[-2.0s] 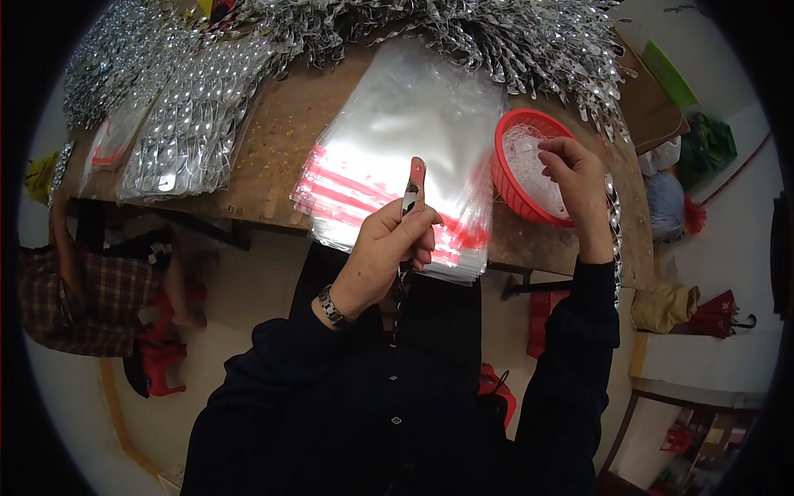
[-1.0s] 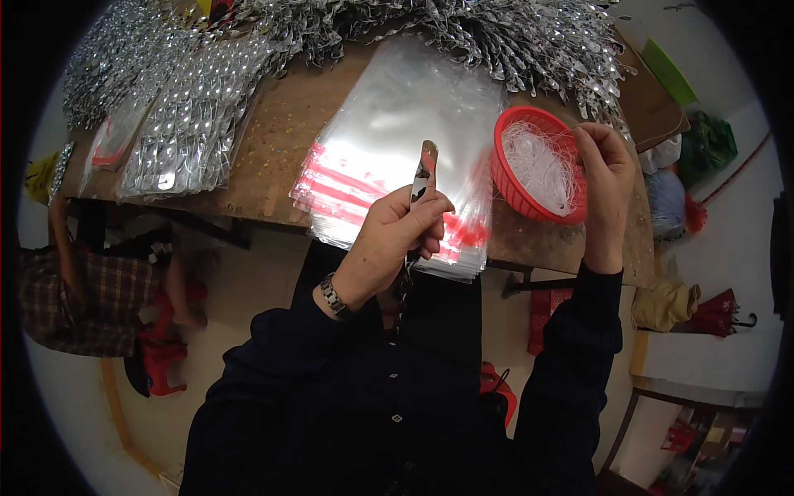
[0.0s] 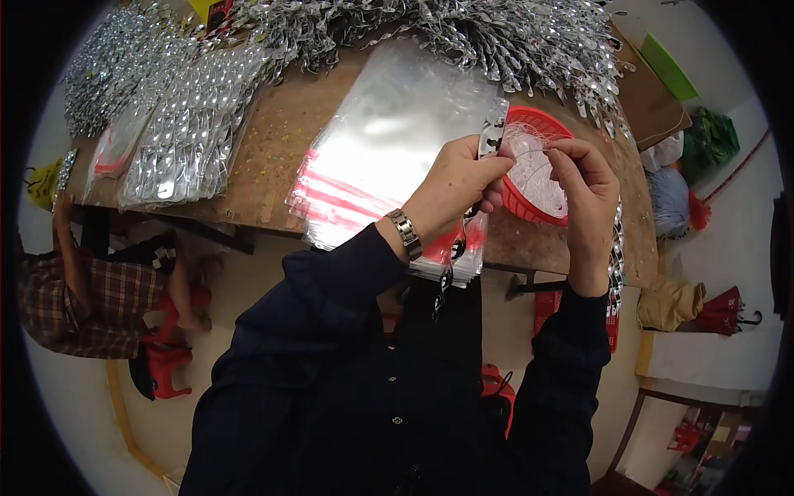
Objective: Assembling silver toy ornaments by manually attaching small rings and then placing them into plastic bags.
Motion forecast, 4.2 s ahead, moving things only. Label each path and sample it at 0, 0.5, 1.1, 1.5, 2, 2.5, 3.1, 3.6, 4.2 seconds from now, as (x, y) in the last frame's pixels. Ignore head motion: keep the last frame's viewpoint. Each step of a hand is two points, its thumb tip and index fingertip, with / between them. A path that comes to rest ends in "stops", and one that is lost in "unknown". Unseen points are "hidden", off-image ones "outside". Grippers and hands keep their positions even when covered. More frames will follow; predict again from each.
twisted silver ornament: (473, 202) (464, 206) (470, 207) (474, 209) (470, 207) (453, 212) (409, 233) (402, 253) (397, 251)
thin clear string: (531, 153) (522, 153) (527, 153) (531, 156) (526, 155) (523, 170) (463, 208) (455, 219) (464, 206)
left hand: (511, 159)/(511, 159) (497, 157)/(493, 161) (504, 160)/(505, 155) (513, 165)/(512, 164) (505, 161)/(500, 166) (490, 158)/(489, 165) (443, 190)/(446, 194) (432, 238)/(437, 241) (427, 240)/(434, 240)
right hand: (554, 153)/(550, 145) (553, 151)/(548, 144) (556, 150)/(550, 144) (554, 150)/(548, 144) (555, 151)/(551, 144) (556, 174)/(558, 170) (483, 225)/(467, 198) (477, 197)/(464, 196) (513, 180)/(497, 160)

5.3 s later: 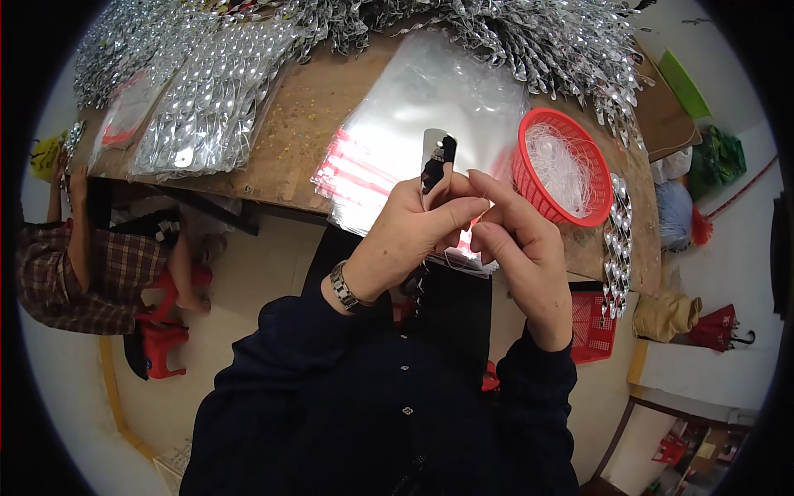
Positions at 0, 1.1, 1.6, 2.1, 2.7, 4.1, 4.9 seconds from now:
twisted silver ornament: (428, 217) (423, 228) (430, 237) (443, 238) (445, 242) (465, 230) (474, 235)
thin clear string: (481, 215) (472, 221) (490, 226) (493, 221) (499, 220) (497, 220) (493, 223)
left hand: (474, 202)/(479, 200) (463, 204)/(465, 210) (438, 183)/(473, 198) (457, 204)/(484, 215) (463, 213)/(487, 220) (472, 221)/(487, 232) (478, 234)/(486, 247)
right hand: (481, 229)/(475, 180) (479, 231)/(482, 229) (501, 229)/(499, 232) (504, 226)/(501, 234) (511, 223)/(508, 230) (504, 223)/(501, 228) (501, 222)/(500, 224)

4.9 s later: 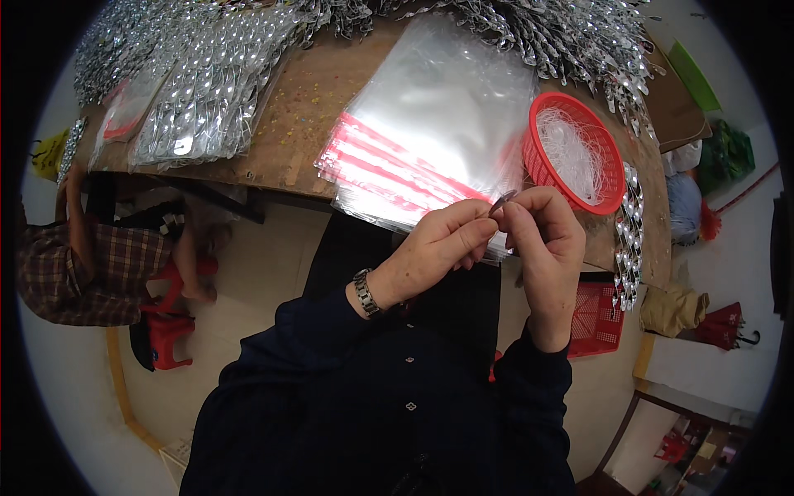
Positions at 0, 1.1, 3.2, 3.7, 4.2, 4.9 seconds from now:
twisted silver ornament: (484, 221) (487, 261) (474, 123) stops
thin clear string: (504, 207) (510, 237) (458, 210) (459, 198) (468, 191) (472, 197)
left hand: (489, 219)/(497, 233) (493, 232)/(501, 236) (421, 124)/(427, 130) (425, 131)/(431, 140) (449, 170)/(453, 165) (464, 188)/(467, 178)
right hand: (513, 206)/(511, 208) (521, 242)/(520, 243) (526, 261)/(520, 251) (507, 222)/(505, 220) (496, 202)/(495, 201) (477, 200)/(471, 188)

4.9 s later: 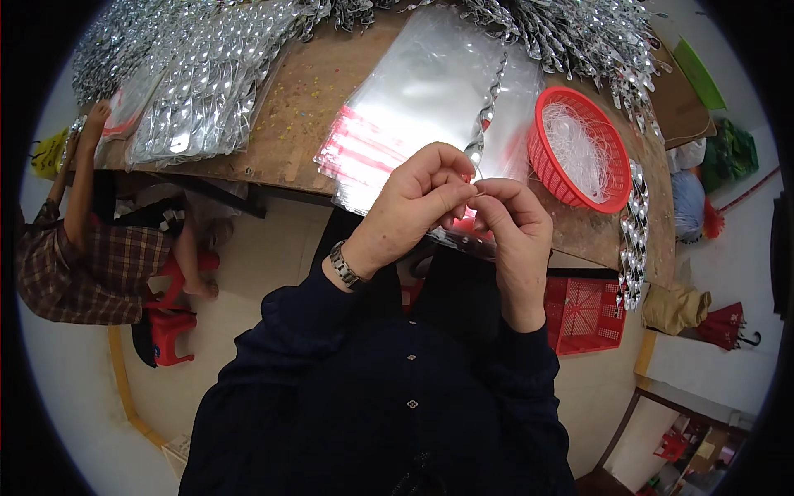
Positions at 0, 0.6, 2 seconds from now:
left hand: (469, 185)/(471, 174) (473, 197)/(475, 195) (469, 182)/(475, 185)
right hand: (482, 196)/(476, 184) (496, 197)/(492, 187) (472, 214)/(480, 181)

